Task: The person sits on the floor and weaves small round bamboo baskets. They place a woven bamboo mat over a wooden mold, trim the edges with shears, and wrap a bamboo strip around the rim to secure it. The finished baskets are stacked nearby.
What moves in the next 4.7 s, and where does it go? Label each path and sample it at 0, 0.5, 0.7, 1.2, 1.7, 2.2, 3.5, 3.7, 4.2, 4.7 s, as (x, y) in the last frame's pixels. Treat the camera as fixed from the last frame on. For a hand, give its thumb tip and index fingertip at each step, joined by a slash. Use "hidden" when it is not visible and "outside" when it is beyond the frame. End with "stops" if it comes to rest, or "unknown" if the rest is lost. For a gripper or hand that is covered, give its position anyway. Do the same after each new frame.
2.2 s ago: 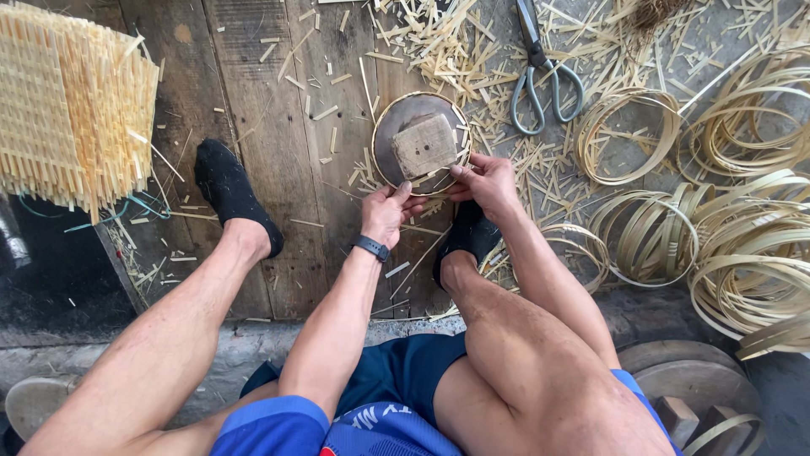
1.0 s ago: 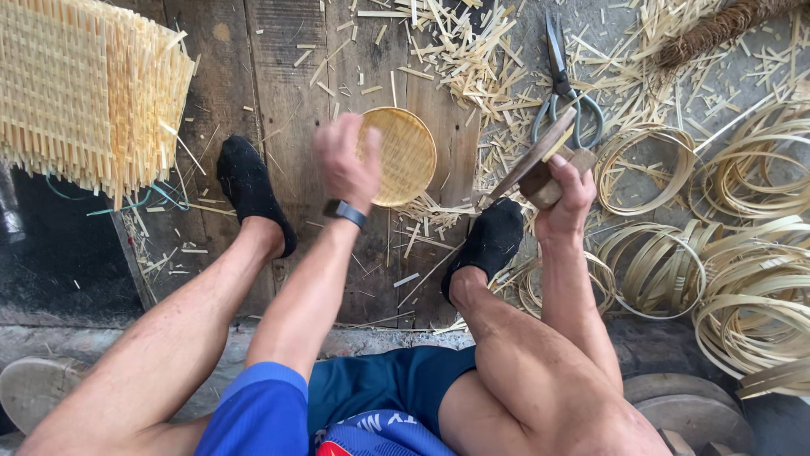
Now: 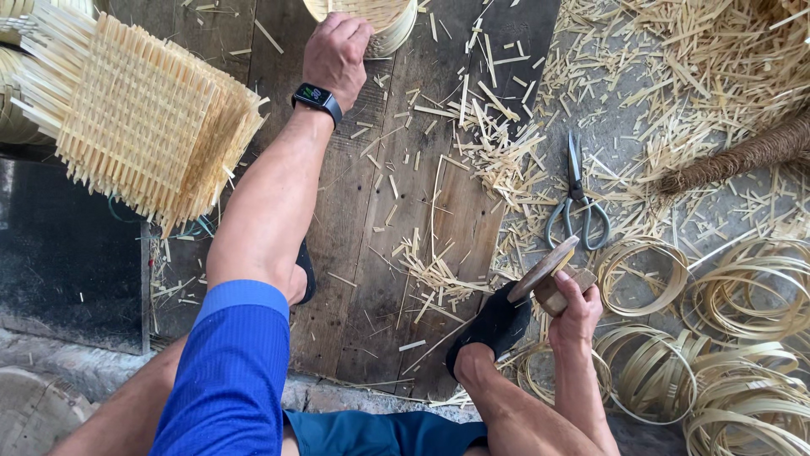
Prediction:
small round bamboo basket: (361, 8) (355, 1) (350, 23) (350, 23) (350, 23) (350, 23) (350, 23) (350, 23) (350, 23) hidden
round wooden mold with block handle: (551, 277) (529, 270) (485, 242) (436, 219) (436, 219) (436, 219) hidden hidden hidden hidden
woven bamboo mat basket body: hidden hidden hidden (117, 128) (127, 125) (300, 154) (443, 225) stops
bamboo rim ring: hidden hidden hidden hidden hidden hidden (663, 267) (671, 277) (534, 318) (492, 386)
left hand: (356, 37)/(370, 27) (363, 31)/(369, 15) (445, 183)/(439, 187) (265, 147)/(210, 118) (181, 156)/(147, 131) (308, 229)/(319, 212) (383, 203)/(355, 179) (372, 198)/(339, 173) (491, 242)/(512, 245) (467, 258)/(462, 314)
right hand: (564, 276)/(571, 270) (541, 274)/(544, 256) (522, 253)/(496, 231) (478, 244)/(468, 244) (485, 258)/(476, 259) (514, 249)/(489, 249) (619, 268)/(636, 272) (636, 271)/(636, 277) (528, 347)/(530, 338) (485, 327)/(482, 323)

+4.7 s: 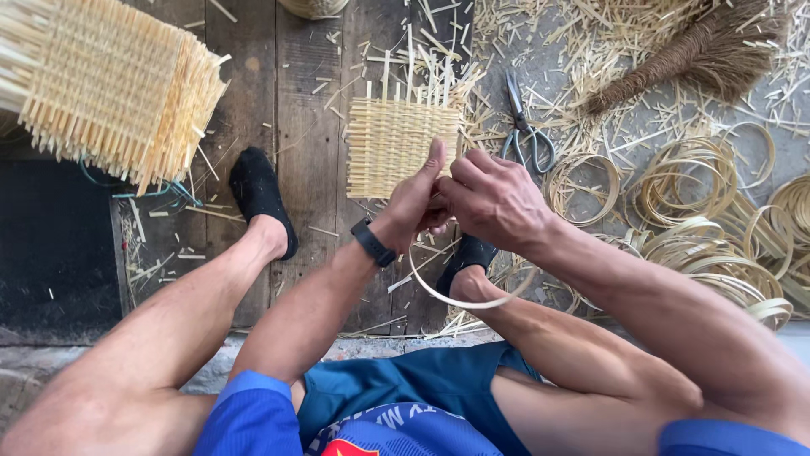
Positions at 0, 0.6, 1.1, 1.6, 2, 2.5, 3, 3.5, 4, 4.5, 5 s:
bamboo rim ring: (471, 251) (425, 119) (412, 182) (403, 153) (400, 150) (400, 152) (400, 153) (408, 161) (409, 153) (405, 155) (405, 159)
left hand: (429, 142)/(434, 198) (344, 115)/(365, 128) (372, 122)/(367, 145) (360, 142)/(356, 136) (358, 141)/(351, 140) (361, 144)/(353, 144) (360, 146)/(352, 148) (410, 122)/(407, 110) (408, 105)/(409, 110) (404, 101)/(400, 108) (401, 107)/(397, 113)
right hand: (455, 199)/(453, 191) (503, 112)/(473, 124) (456, 136)/(468, 172) (446, 148)/(452, 148) (444, 151)/(449, 145) (443, 150)/(447, 147) (441, 154)/(448, 149) (396, 200)/(398, 220) (417, 148)/(426, 152) (420, 98)/(418, 116) (420, 106)/(423, 131)

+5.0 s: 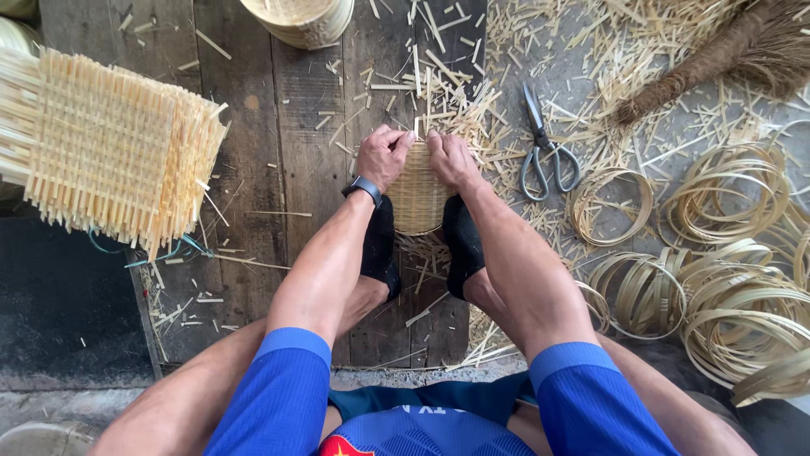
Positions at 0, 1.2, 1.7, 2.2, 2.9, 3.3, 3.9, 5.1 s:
round wooden mold with block handle: hidden (431, 168) (435, 181) (430, 187) stops
woven bamboo mat basket body: (418, 184) (436, 165) (440, 180) stops
metal shears: (542, 141) (532, 161) (484, 175) (493, 178) (487, 172) stops
left hand: (412, 135)/(408, 140) (441, 198)/(430, 151) (436, 209)/(432, 158) (428, 217)/(434, 161) (423, 219)/(449, 166) (441, 219)/(435, 163) (446, 218)/(439, 166) (446, 219)/(444, 163)
right hand: (431, 132)/(436, 154) (530, 190)/(534, 182) (493, 196)/(515, 183) (515, 189)/(525, 174) (512, 188)/(521, 174) (505, 191)/(521, 170) (517, 186)/(524, 176) (502, 186)/(519, 176)

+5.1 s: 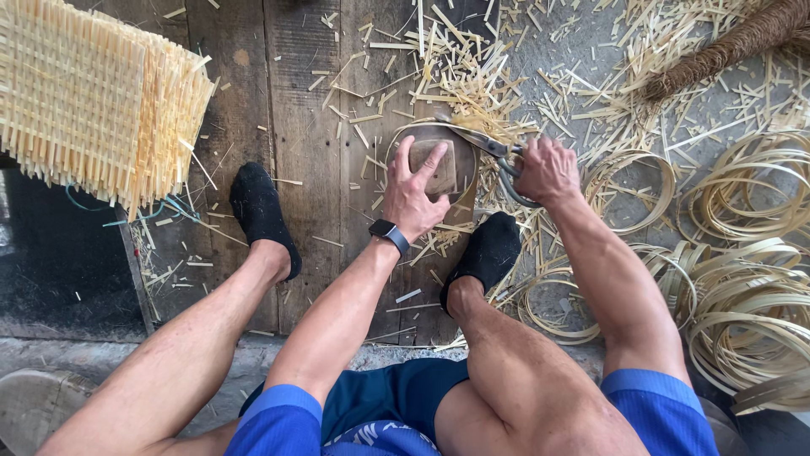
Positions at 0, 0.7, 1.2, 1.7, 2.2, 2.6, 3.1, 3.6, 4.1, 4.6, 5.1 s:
round wooden mold with block handle: (432, 166) (437, 168) (446, 187) (447, 184) (443, 164) (439, 163) (461, 175) (518, 177) (519, 189) (518, 190) (448, 166)
woven bamboo mat basket body: (432, 166) (438, 169) (448, 184) (449, 183) (445, 166) (440, 165) (456, 161) (401, 159) (402, 75) outside outside
metal shears: (495, 148) (539, 132) (554, 122) stops
left hand: (444, 199)/(442, 138) (437, 177)/(420, 129) (432, 148)/(427, 142) (414, 180)/(409, 172) (418, 202)/(420, 206) (415, 197)/(417, 198) (441, 159)/(442, 139) (369, 124)/(364, 121) (398, 144)/(404, 127) outside (417, 140)/(422, 150)
right hand: (515, 162)/(536, 151) (543, 164)/(565, 159) (481, 159)/(485, 163) (483, 186)/(480, 188) (475, 195)/(471, 199) (476, 186)/(477, 185) (447, 192)/(472, 168) (539, 189)/(522, 168) (537, 199)/(522, 185) (532, 199)/(519, 189) (484, 166)/(473, 142)

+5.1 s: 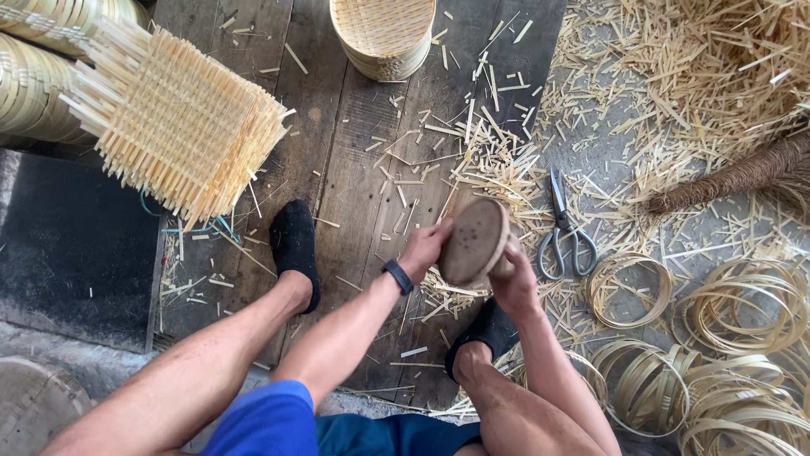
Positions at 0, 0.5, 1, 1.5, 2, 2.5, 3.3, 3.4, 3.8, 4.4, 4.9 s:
round wooden mold with block handle: (476, 243) (451, 220) (451, 220) (451, 220) (451, 220) (451, 220) hidden hidden hidden hidden hidden
woven bamboo mat basket body: (382, 19) (382, 19) outside outside (397, 13) stops
square woven bamboo mat: (177, 117) (177, 117) (177, 117) (177, 117) (177, 117) (148, 91) (455, 233) (454, 231) (456, 230) (467, 231) (467, 231)
bamboo rim ring: hidden hidden hidden hidden hidden hidden hidden hidden hidden (665, 289) (643, 306)
left hand: (450, 216)/(451, 225) (401, 65)/(398, 37) (384, 45)/(389, 36) (369, 38)/(385, 31) (326, 88)/(303, 46) (169, 120)/(167, 117) (413, 227)/(392, 209) (410, 226)/(406, 217) (407, 249)/(392, 240) (437, 270)/(433, 267) (474, 315)/(474, 315)
right hand: (509, 249)/(498, 227) (495, 252)/(483, 252) (492, 263)/(482, 263) (495, 261)/(484, 260) (499, 261)/(489, 261) (502, 257)/(492, 257) (488, 246)/(494, 236) (485, 245)/(493, 234) (487, 243)/(498, 236) (545, 241)/(551, 241) (661, 277)/(654, 264)

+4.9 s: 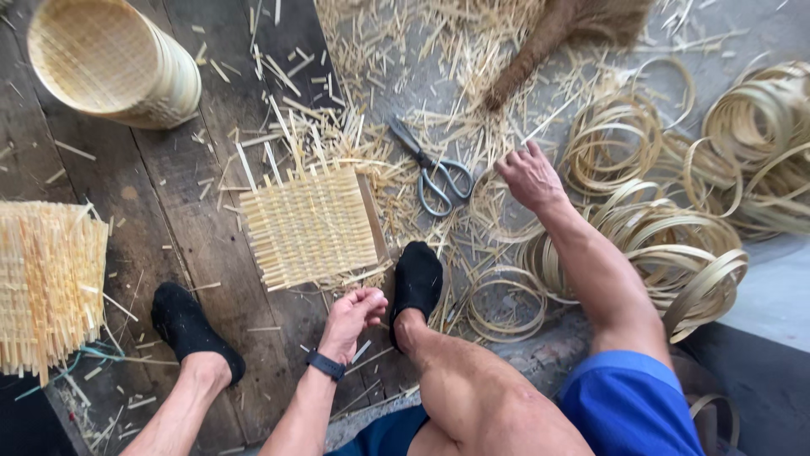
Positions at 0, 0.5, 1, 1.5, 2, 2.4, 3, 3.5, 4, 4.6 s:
square woven bamboo mat: (309, 227) (309, 227) (309, 227) (309, 227) (309, 227) (309, 227) (309, 227) (309, 227) (309, 227) (326, 227)
bamboo rim ring: (509, 203) (421, 308) (329, 299) (294, 288) (284, 244) (311, 227) (315, 223) (318, 228) (314, 232) (325, 229)
left hand: (376, 294)/(379, 293) (336, 178)/(401, 219) (254, 222)/(279, 233) (245, 222)/(255, 245) (230, 213)/(247, 224) (278, 232)/(274, 228) (285, 231)/(276, 225) (288, 233)/(280, 230) (281, 230)/(273, 226) (312, 180)/(313, 181)
right hand: (512, 170)/(502, 162) (391, 262)/(380, 255) (314, 221)/(313, 196) (339, 200)/(339, 228) (335, 217)/(340, 211) (358, 204)/(360, 195) (358, 200)/(365, 194) (359, 206)/(365, 200) (360, 209)/(369, 208) (338, 268)/(345, 290)

